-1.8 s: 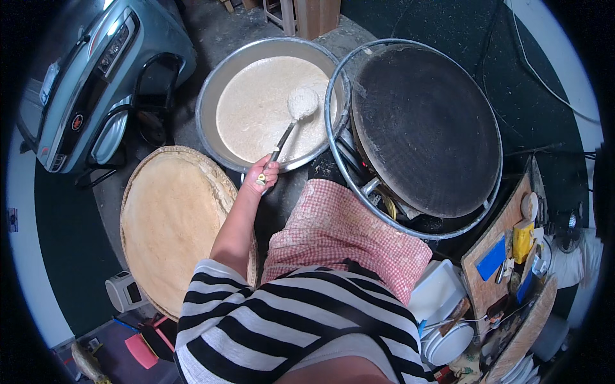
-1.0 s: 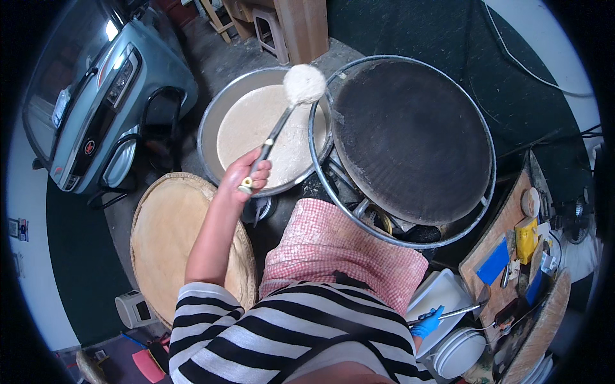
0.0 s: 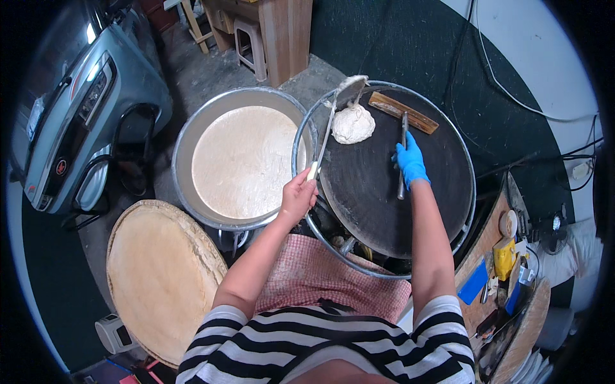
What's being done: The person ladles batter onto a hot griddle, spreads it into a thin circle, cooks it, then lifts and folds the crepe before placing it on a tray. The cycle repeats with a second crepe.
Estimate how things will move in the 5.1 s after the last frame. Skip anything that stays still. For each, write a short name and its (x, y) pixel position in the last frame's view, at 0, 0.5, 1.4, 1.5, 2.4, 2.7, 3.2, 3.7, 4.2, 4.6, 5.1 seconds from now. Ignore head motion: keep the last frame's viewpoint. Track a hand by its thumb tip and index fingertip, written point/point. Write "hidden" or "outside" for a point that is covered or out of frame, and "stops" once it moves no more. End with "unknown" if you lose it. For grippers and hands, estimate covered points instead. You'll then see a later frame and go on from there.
metal ladle: (332, 117) (265, 157) (248, 203) stops
T-shaped wooden spreader with metal handle: (405, 127) (368, 140) (362, 162) (370, 178) (382, 193) (365, 171) (370, 180) (378, 193) (390, 203) stops
left hand: (313, 180)/(313, 168) (250, 208)/(261, 203) (326, 234)/(326, 238) (329, 232)/(328, 238) (314, 217)/(313, 222) (324, 230)/(323, 235) (309, 208)/(311, 214) (318, 224)/(318, 231) (309, 226)/(315, 232) (318, 219)/(318, 226) (311, 229)/(315, 233)
right hand: (397, 145)/(405, 131) (376, 173)/(376, 152) (372, 200)/(372, 175) (384, 222)/(383, 199) (392, 235)/(392, 209) (376, 210)/(373, 185) (383, 223)/(381, 197) (391, 238)/(389, 211) (398, 240)/(397, 212) (401, 248)/(401, 221) (403, 243)/(403, 215)

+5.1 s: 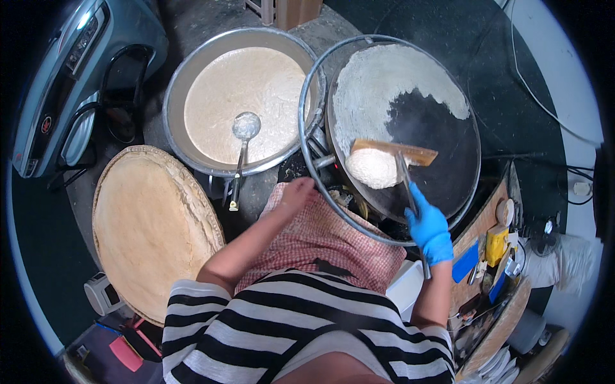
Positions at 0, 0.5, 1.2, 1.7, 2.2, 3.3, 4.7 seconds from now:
T-shaped wooden spreader with metal handle: (403, 166) (400, 147) (392, 161) (402, 160) (398, 140) (392, 154) (409, 105)
left hand: (311, 180)/(314, 185) (312, 157)/(312, 166) (315, 172)/(314, 178) (310, 177)/(313, 182) (309, 155)/(308, 163) (303, 162)/(307, 169) (299, 155)/(302, 158)
right hand: (408, 209)/(412, 179) (404, 192)/(409, 163) (404, 213)/(403, 184) (405, 201)/(407, 172) (403, 182)/(408, 154) (403, 204)/(402, 176) (442, 133)/(433, 116)

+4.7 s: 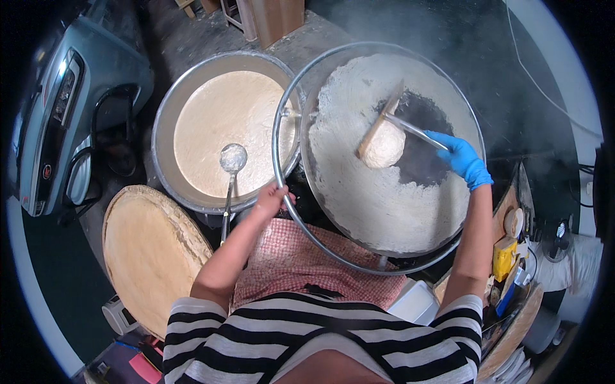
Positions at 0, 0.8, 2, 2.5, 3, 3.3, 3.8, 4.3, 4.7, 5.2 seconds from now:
T-shaped wooden spreader with metal handle: (398, 122) (410, 146) (412, 162) (413, 156) (400, 141) (416, 158) (405, 144) (380, 148) (395, 125) (440, 140)
left hand: (286, 187)/(289, 189) (290, 207)/(297, 213) (274, 194)/(280, 198) (287, 187)/(290, 192) (306, 223)/(308, 227) (289, 193)/(294, 198) (305, 226)/(309, 231) (281, 179)/(286, 185) (289, 221)/(294, 218) (294, 225)/(297, 223)
right hand: (437, 151)/(426, 132) (424, 180)/(424, 158) (426, 199)/(426, 177) (430, 194)/(431, 171) (422, 187)/(421, 165) (434, 192)/(432, 170) (430, 187)/(427, 165) (414, 185)/(411, 167) (437, 137)/(428, 127) (458, 175)/(457, 165)

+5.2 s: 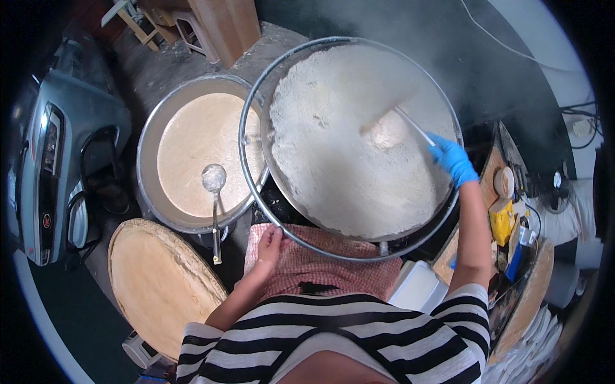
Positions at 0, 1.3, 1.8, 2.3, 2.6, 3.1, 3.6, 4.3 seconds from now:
T-shaped wooden spreader with metal handle: (405, 117) (331, 155) (337, 133) (357, 155) (345, 126) (354, 184) (310, 195) (300, 212)
left hand: (278, 230)/(282, 227) (300, 229)/(304, 231) (282, 207)/(285, 217) (319, 243)/(317, 249) (325, 249)/(324, 252) (343, 225)/(343, 218) (320, 232)/(324, 227) (285, 239)/(312, 245)
right hand: (430, 148)/(428, 138) (363, 153)/(367, 154) (368, 164)/(368, 161) (370, 192)/(367, 186) (352, 161)/(351, 158) (362, 234)/(369, 216) (463, 251)/(482, 255) (465, 262)/(460, 253)

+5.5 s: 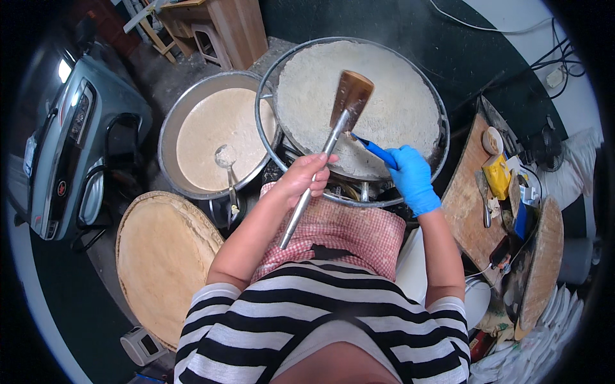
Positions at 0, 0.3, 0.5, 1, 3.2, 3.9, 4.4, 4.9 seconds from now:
T-shaped wooden spreader with metal handle: (340, 125) (291, 130) (275, 138) (273, 141) (266, 139) (252, 147) (253, 149) (260, 144)
blue plastic scraper: (376, 151) (344, 180) (355, 153) (360, 162) (392, 160) (330, 133) (367, 163) (427, 153)
left hand: (325, 155)/(337, 161) (282, 164)/(296, 164) (268, 174)/(282, 174) (267, 177)/(281, 176) (262, 176)/(276, 174) (250, 182)/(264, 178) (252, 185)/(265, 182) unknown
right hand: (391, 164)/(388, 156) (356, 188)/(347, 180) (369, 170)/(362, 157) (369, 174)/(365, 167) (390, 181)/(377, 158) (350, 145)/(338, 134) (381, 163)/(374, 160) (434, 167)/(425, 155)

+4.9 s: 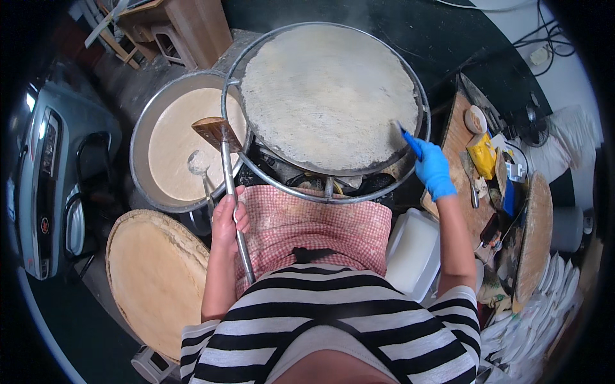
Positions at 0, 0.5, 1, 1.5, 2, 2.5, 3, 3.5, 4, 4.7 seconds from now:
T-shaped wooden spreader with metal handle: (229, 153) (237, 147) (232, 149) (217, 161) (222, 158) (219, 162) (223, 157) (220, 154) (228, 147) (327, 113)
blue plastic scraper: (409, 140) (391, 144) (321, 162) (359, 164) (391, 172) (420, 176) (406, 125) (370, 108) (387, 108) (375, 191)
right hand: (418, 154)/(407, 143) (402, 165)/(396, 153) (323, 177)/(321, 171) (364, 166)/(372, 155) (398, 174)/(409, 168) (422, 179)/(424, 177) (413, 136)/(412, 125) (371, 116)/(368, 107) (392, 110)/(399, 112) (381, 207)/(374, 193)

